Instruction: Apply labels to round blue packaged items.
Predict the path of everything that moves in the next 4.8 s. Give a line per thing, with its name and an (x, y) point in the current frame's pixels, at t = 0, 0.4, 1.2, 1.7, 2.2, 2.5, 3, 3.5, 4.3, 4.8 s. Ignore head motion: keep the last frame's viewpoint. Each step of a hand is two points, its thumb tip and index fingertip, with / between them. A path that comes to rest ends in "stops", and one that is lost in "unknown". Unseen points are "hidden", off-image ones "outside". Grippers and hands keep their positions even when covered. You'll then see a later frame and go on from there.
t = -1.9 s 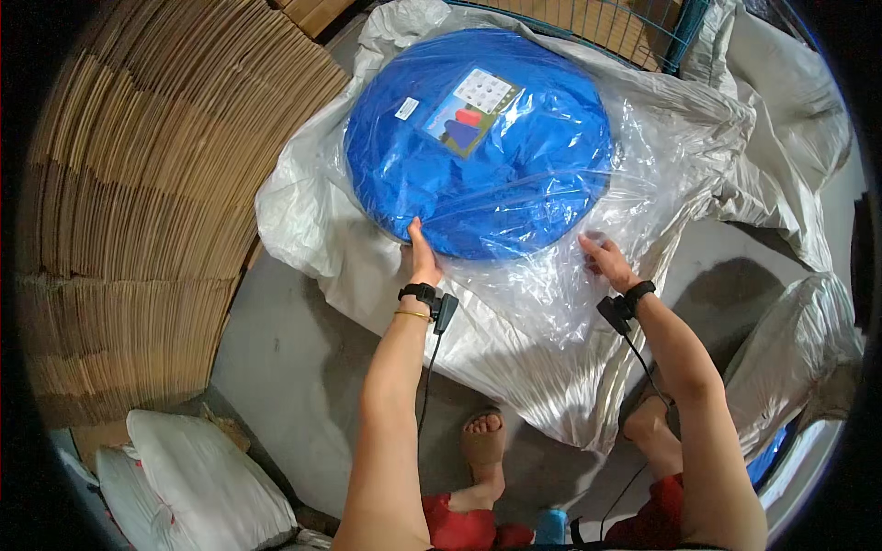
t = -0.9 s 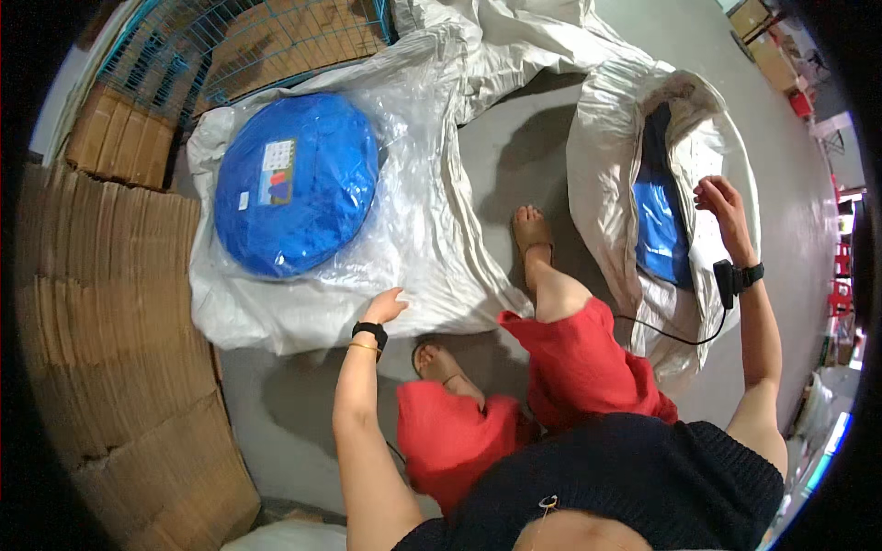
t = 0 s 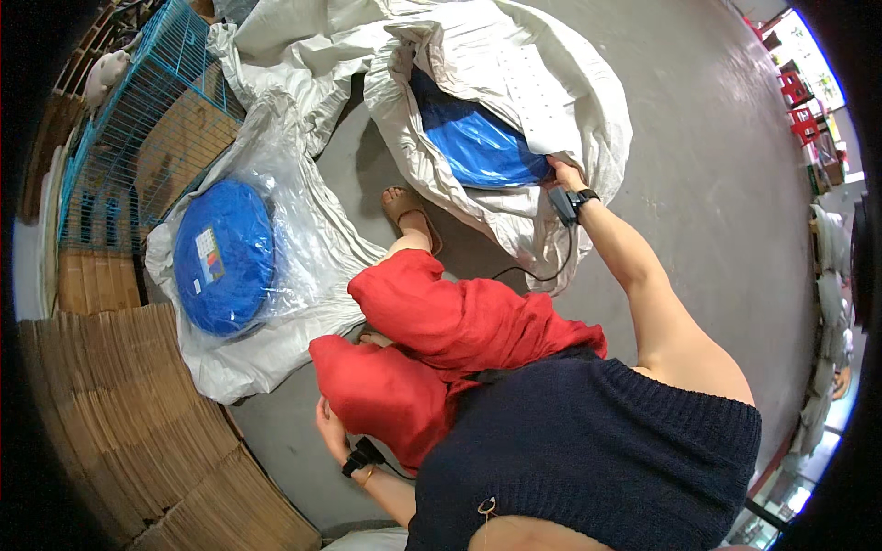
round blue package in clear plastic bag: (480, 142) (482, 143) (485, 194) (346, 259) (288, 324) (214, 278) (226, 298) (220, 284) (217, 278) (278, 392)
left hand: (333, 400)/(324, 393) (281, 370)/(269, 354) (388, 230)/(385, 215) (276, 397)/(241, 340) (352, 538)/(285, 522) (284, 512)/(242, 507) unknown
right hand: (547, 157)/(544, 161) (552, 145)/(547, 149) (613, 192)/(591, 209) (476, 168)/(480, 142) (442, 182)/(425, 187) (471, 77)/(454, 74) (500, 50)/(470, 51) (509, 43)/(480, 40) (477, 205)/(470, 255) (488, 217)/(449, 205)

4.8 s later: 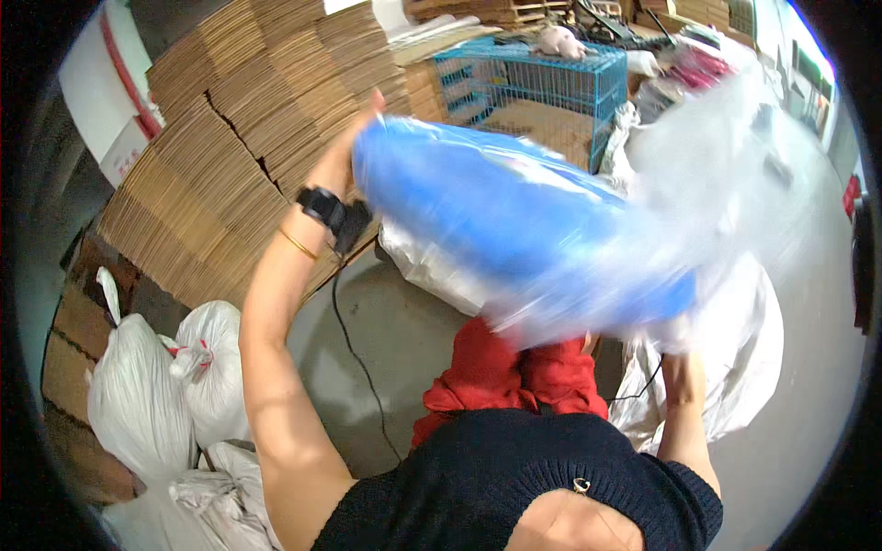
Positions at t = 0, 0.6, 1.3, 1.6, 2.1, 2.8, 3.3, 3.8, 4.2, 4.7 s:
round blue package in clear plastic bag: (524, 220) (558, 154) (546, 151) (521, 176) (521, 200) (512, 252) (515, 318) (534, 280) (528, 232) (530, 284)
left hand: (371, 105)/(406, 139) (389, 167)/(399, 161) (368, 168)/(371, 156) (350, 173)/(343, 153) (359, 186)/(338, 155) (384, 264)/(383, 244) (420, 263)/(429, 271) (471, 253)/(483, 260) (396, 215)/(404, 212) (395, 329)/(405, 313)
right hand: (666, 307)/(655, 292) (710, 241)/(702, 228) (691, 251)/(680, 246) (671, 270)/(659, 260) (708, 186)/(710, 163) (653, 291)/(652, 280) (630, 298)/(618, 303) (600, 267)/(591, 274) (664, 200)/(659, 201) (663, 372)/(663, 369)

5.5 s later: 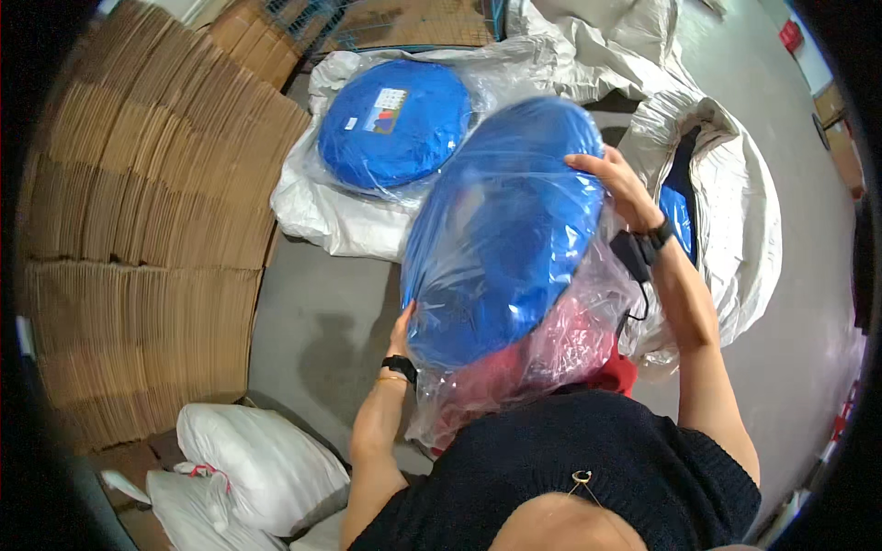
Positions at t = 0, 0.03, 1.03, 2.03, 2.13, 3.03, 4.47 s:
round blue package in clear plastic bag: (502, 231) (503, 225) (460, 163) (513, 268) stops
white sheet of warning labels: (726, 214) (726, 214) hidden (730, 238) (722, 225) (513, 264) (577, 341)
left hand: (414, 302)/(433, 306) (411, 300)/(430, 302) (326, 360)/(324, 323) (429, 370)/(410, 313) (480, 391)/(497, 336) (504, 282)/(509, 268) (524, 390)/(527, 376)
right hand: (573, 160)/(568, 165) (579, 160)/(573, 160) (702, 253)/(687, 229) (735, 258)/(730, 262) (744, 246)/(739, 250) (549, 301)/(535, 249) (464, 183)/(478, 181)

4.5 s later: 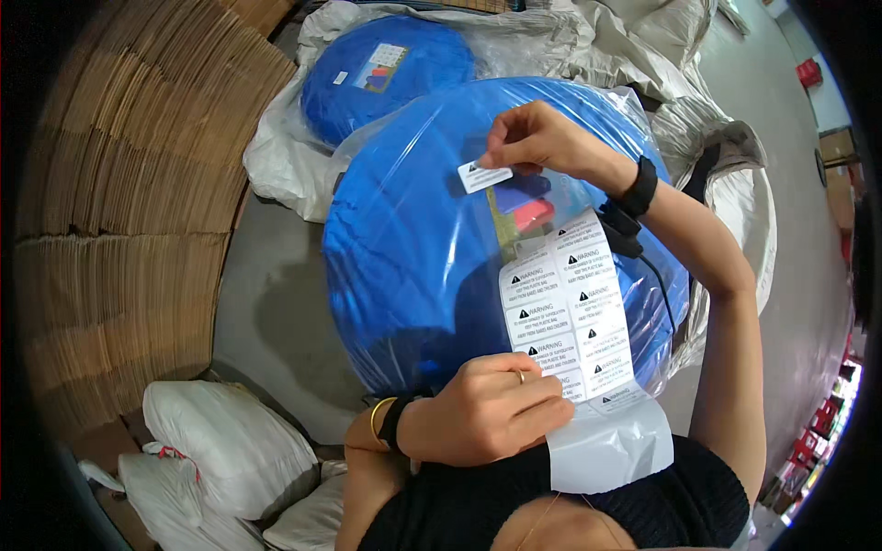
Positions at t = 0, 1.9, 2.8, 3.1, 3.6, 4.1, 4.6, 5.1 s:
round blue package in clear plastic bag: (503, 248) (498, 249) (496, 248) (488, 249) (394, 57) (467, 103) (484, 144) (382, 180)
white sheet of warning labels: (579, 344) (718, 262) stops
small white warning label: (484, 175) (453, 190) (453, 190) (446, 182) (284, 23) (286, 77) (289, 106) (292, 125)
left hand: (549, 419)/(558, 408) (333, 145)/(359, 163) (313, 218)/(337, 214) (360, 319)/(361, 303) (194, 390)/(190, 320) (255, 434)/(264, 418) (315, 356)/(333, 358) (233, 219)/(250, 212)
right hand: (491, 161)/(507, 161) (740, 236)/(756, 225) (689, 196)/(685, 180) (659, 308)/(652, 295) (718, 188)/(709, 160) (751, 71)/(720, 41) (660, 150)/(633, 138) (532, 120)/(516, 112)

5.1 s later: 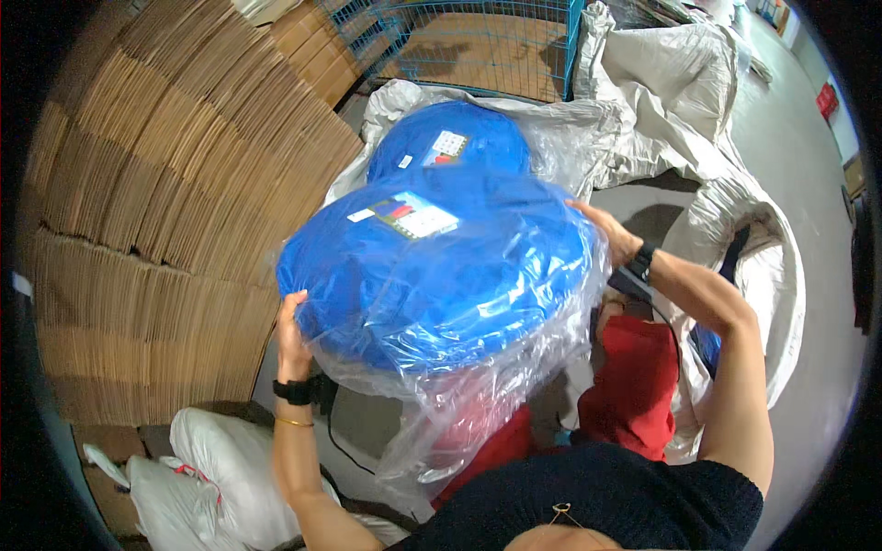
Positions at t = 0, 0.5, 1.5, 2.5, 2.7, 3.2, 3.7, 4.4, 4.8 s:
round blue package in clear plastic bag: (438, 269) (440, 182) (449, 174) (441, 177) (447, 176) stops
round blue package in clear plastic bag: (706, 344) (706, 344) (706, 344) (706, 344) (706, 344) (706, 344) (706, 344) (706, 344) (707, 321)
small white warning label: (361, 215) (390, 174) (396, 162) (395, 166) (396, 162) (403, 161) stops
left hand: (306, 297)/(321, 292) (400, 243)/(406, 243) (413, 228)/(420, 232) (395, 235)/(400, 237) (398, 230)/(397, 235) (476, 251)/(466, 228) (460, 229)/(472, 234) (453, 227)/(466, 225) (434, 247)/(439, 247)
right hand: (577, 224)/(563, 215) (548, 177)/(550, 179) (512, 179)/(511, 185) (516, 159)/(516, 160) (585, 174)/(594, 170) (502, 200)/(501, 217) (510, 204)/(515, 221) (751, 330)/(745, 329) (707, 366)/(704, 373)

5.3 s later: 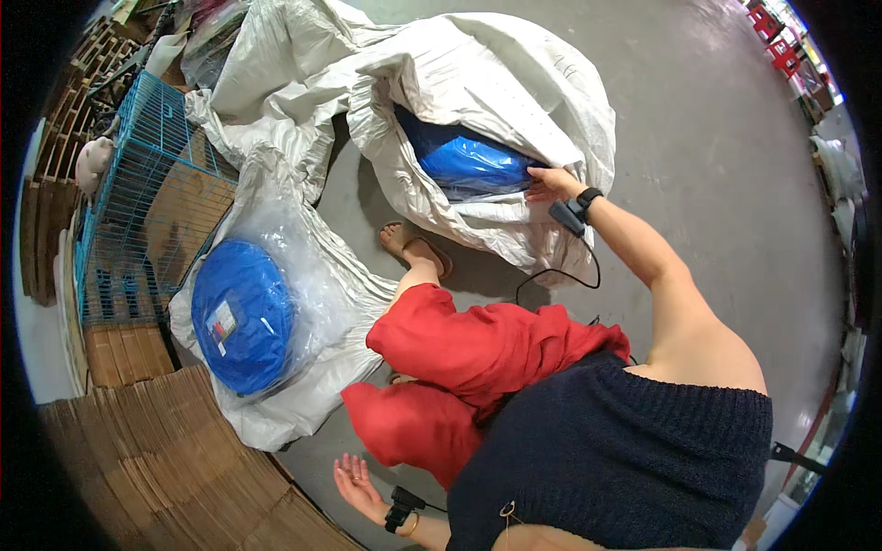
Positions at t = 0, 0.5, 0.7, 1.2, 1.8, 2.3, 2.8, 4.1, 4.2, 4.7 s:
round blue package in clear plastic bag: (471, 160) (463, 152) (464, 144) (487, 212) (416, 273) (239, 304) (225, 286) (293, 391) (303, 408) (327, 441)
left hand: (340, 470)/(338, 459) (329, 490)/(324, 476) (321, 482)/(312, 463) (395, 347)/(425, 317) (329, 359)/(302, 326) outside/(308, 547) (264, 538)/(226, 529) outside outside outside
right hand: (528, 168)/(529, 181) (520, 144)/(518, 146) (522, 128)/(519, 133) (582, 225)/(549, 230) (590, 208)/(547, 227) (462, 215)/(431, 229) (485, 129)/(452, 123) unknown

